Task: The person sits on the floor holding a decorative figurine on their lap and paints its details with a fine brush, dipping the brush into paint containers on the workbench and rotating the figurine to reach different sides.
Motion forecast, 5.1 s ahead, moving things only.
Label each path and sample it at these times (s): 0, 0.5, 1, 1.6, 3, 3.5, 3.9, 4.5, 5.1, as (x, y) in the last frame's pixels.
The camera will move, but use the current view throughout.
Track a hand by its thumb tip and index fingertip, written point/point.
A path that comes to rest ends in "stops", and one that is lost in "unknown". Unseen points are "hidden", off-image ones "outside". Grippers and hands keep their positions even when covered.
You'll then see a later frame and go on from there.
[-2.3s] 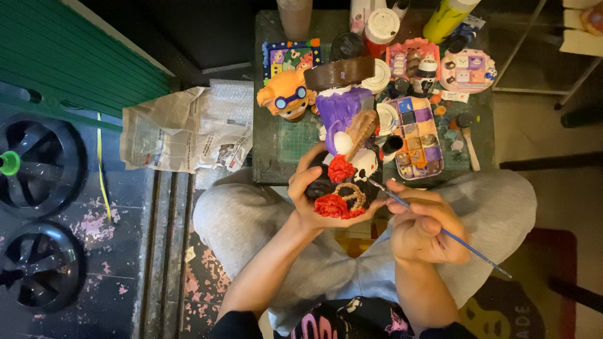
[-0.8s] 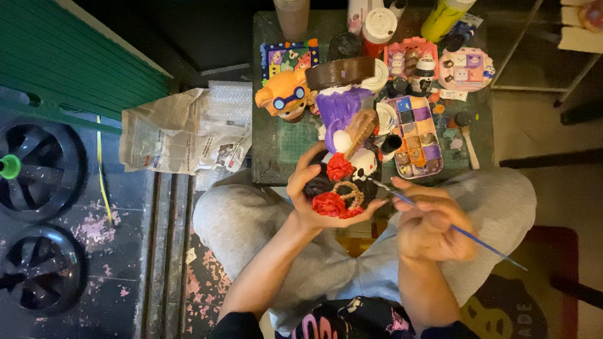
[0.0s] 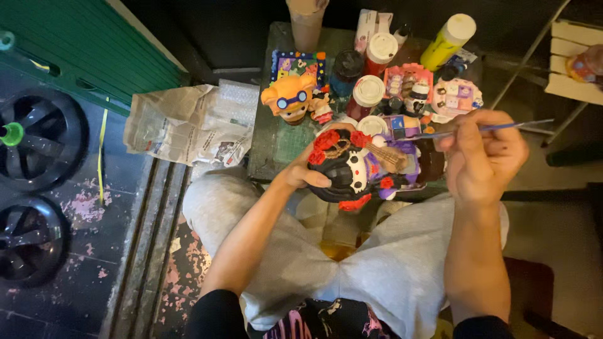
doll figurine with purple dress and red roses: (374, 167) (343, 227) (361, 209) (360, 207) (363, 207) (361, 198) (348, 228) (361, 245) (361, 244)
fine blue paintbrush: (476, 130) (445, 143) (443, 144) (450, 145) (443, 145) (488, 165) (444, 226) (444, 273) (435, 265)
left hand: (324, 183)/(353, 134) (313, 249)/(343, 202) (338, 219)/(362, 175) (341, 217)/(364, 175) (324, 214)/(356, 174) (314, 200)/(357, 164) (296, 227)/(349, 191) (321, 249)/(366, 212) (321, 248)/(363, 213)
right hand: (469, 123)/(464, 127) (432, 137)/(424, 140) (431, 135)/(423, 139) (439, 138)/(433, 138) (431, 143)/(427, 142) (492, 164)/(463, 177) (448, 235)/(430, 222) (443, 286)/(430, 259) (424, 263)/(411, 244)

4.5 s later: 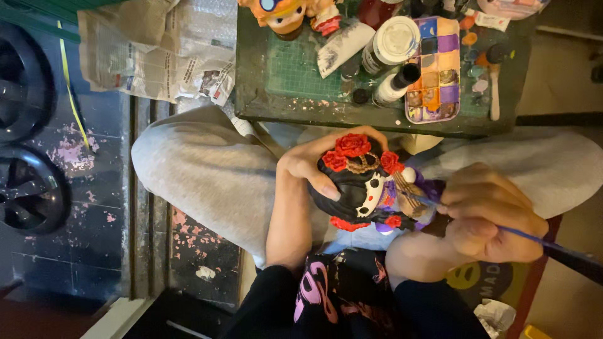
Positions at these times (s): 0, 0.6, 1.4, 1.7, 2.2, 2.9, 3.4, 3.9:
doll figurine with purple dress and red roses: (377, 188) (377, 188) (394, 119) (385, 116) stops
fine blue paintbrush: (485, 224) (478, 217) (492, 199) (476, 193) (468, 187) (465, 181) (469, 186) (470, 187)
left hand: (331, 196)/(384, 149) (330, 194)/(380, 151) (359, 175)/(354, 92) (362, 175)/(346, 91) (361, 179)/(342, 96) stops
right hand: (486, 242)/(464, 205) (467, 218)/(444, 190) (500, 215)/(483, 183) (481, 199)/(459, 174) (468, 189)/(451, 168) (464, 181)/(445, 163) (467, 187)/(448, 166) (467, 185)/(450, 165)

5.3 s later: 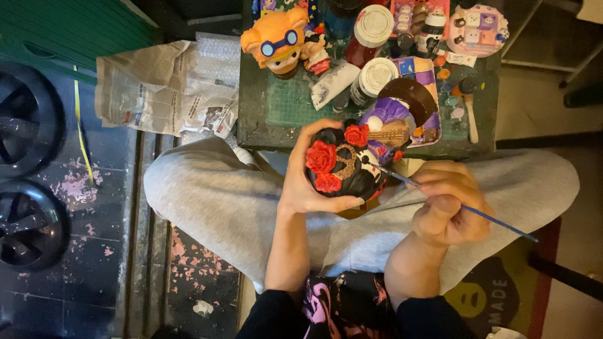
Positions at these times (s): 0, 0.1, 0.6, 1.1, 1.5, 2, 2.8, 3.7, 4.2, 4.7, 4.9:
doll figurine with purple dress and red roses: (370, 143) (370, 144) (371, 143) (372, 144) (375, 174) (376, 199) (382, 197) (381, 141) (375, 118) (381, 137) (381, 139)
fine blue paintbrush: (452, 202) (455, 203) (451, 200) (456, 201) (508, 222) (469, 202) (479, 216) (539, 222) (480, 226) (471, 249) (463, 253)
left hand: (356, 200)/(335, 124) (356, 201)/(334, 125) (358, 200)/(335, 128) (357, 201)/(337, 126) (322, 201)/(352, 136) (318, 211)/(371, 159) (322, 200)/(373, 152) (303, 135)/(340, 112) (294, 131)/(355, 129) (297, 142)/(343, 122) (298, 146)/(343, 127)
right hand: (446, 200)/(431, 183) (449, 203)/(433, 183) (447, 200)/(431, 182) (453, 197)/(436, 183) (585, 246)/(548, 220) (440, 188)/(434, 189) (490, 223)/(468, 203) (561, 238)/(560, 223) (488, 235)/(473, 213) (463, 260)/(448, 218) (457, 265)/(436, 219)

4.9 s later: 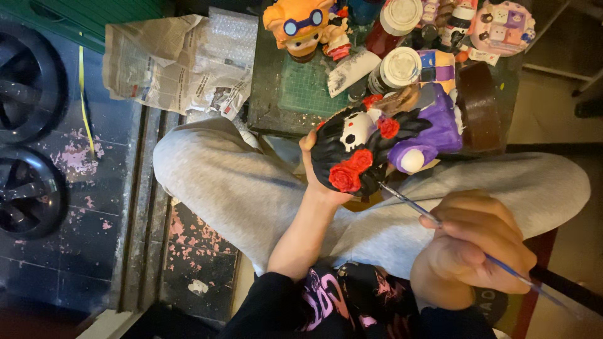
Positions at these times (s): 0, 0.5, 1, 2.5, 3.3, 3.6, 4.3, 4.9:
doll figurine with purple dress and red roses: (396, 133) (399, 134) (397, 137) (390, 133) (385, 129) (405, 127) (423, 133) (411, 125)
fine blue paintbrush: (479, 250) (471, 245) (491, 261) (461, 267) (483, 70) (524, 77) (556, 82) (550, 78)
left hand: (310, 133)/(358, 118) (311, 133)/(357, 116) (311, 134)/(352, 117) (311, 175)/(336, 117) (319, 141)/(347, 114) (325, 126)/(332, 79) (374, 155)/(372, 127) (368, 143)/(342, 117)
right hand: (473, 262)/(451, 215) (461, 255)/(445, 213) (501, 277)/(474, 237) (459, 274)/(430, 266) (506, 98)/(488, 73) (537, 105)/(517, 79) (581, 98)/(547, 75) (548, 60)/(520, 34)

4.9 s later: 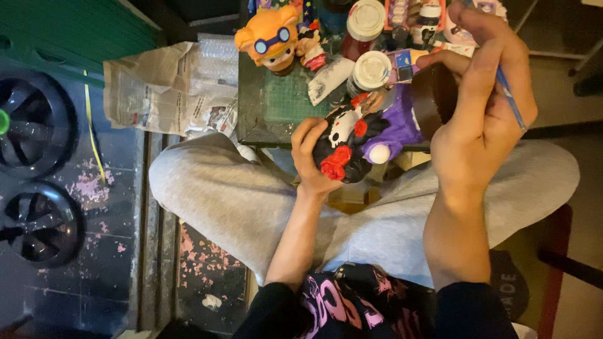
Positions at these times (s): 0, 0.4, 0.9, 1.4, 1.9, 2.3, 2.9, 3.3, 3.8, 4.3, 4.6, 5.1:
doll figurine with purple dress and red roses: (384, 125) (365, 117) (338, 93) (340, 94) (343, 95) (324, 105) (316, 119) (393, 169) (403, 171) (404, 185) (411, 165) (397, 160)
fine blue paintbrush: (497, 68) (471, 140) (445, 209) (410, 189) (416, 186) (497, 180) (495, 207) (576, 93) (539, 147) (571, 223) (578, 171) (516, 90)
left hand: (353, 146)/(323, 123) (371, 167)/(332, 136) (351, 155)/(330, 148) (351, 154)/(324, 129) (353, 154)/(314, 121) (318, 167)/(313, 155) (325, 175)/(322, 135) (339, 169)/(322, 148) (335, 154)/(347, 179) (331, 147)/(315, 103) (322, 146)/(342, 120) (349, 197)/(341, 123)
right hand: (490, 52)/(466, 30) (505, 93)/(479, 56) (467, 225)/(426, 192) (398, 180)/(386, 166) (407, 175)/(396, 167) (560, 190)/(504, 183) (554, 234)/(508, 204) (587, 155)/(547, 128) (555, 189)/(532, 153) (565, 265)/(559, 229) (578, 212)/(574, 171) (538, 123)/(516, 92)

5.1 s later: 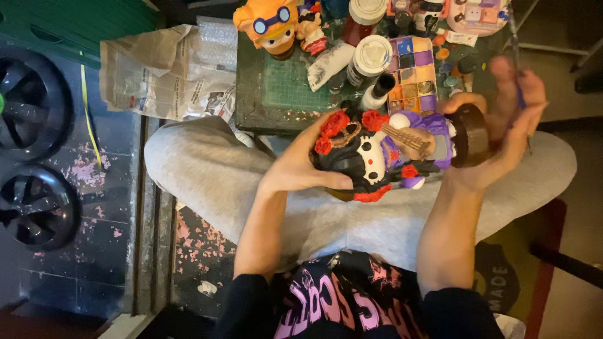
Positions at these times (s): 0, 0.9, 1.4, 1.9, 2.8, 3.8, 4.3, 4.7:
doll figurine with purple dress and red roses: (396, 149) (381, 108) (382, 111) (383, 113) stops
fine blue paintbrush: (518, 80) (439, 187) (429, 173) (432, 171) (441, 163) (445, 161) (446, 166) (433, 173)
left hand: (347, 185)/(341, 111) (368, 168)/(345, 112) (370, 174)/(345, 113) (369, 176)/(347, 114) (366, 179)/(348, 118) (366, 179)/(348, 117) (370, 178)/(346, 115) (371, 178)/(347, 116)
right hand: (539, 113)/(518, 82) (435, 176)/(420, 163) (406, 141)/(397, 139) (407, 139)/(397, 139) (419, 138)/(404, 138) (423, 136)/(409, 138) (424, 137)/(409, 137) (411, 139)/(399, 141)

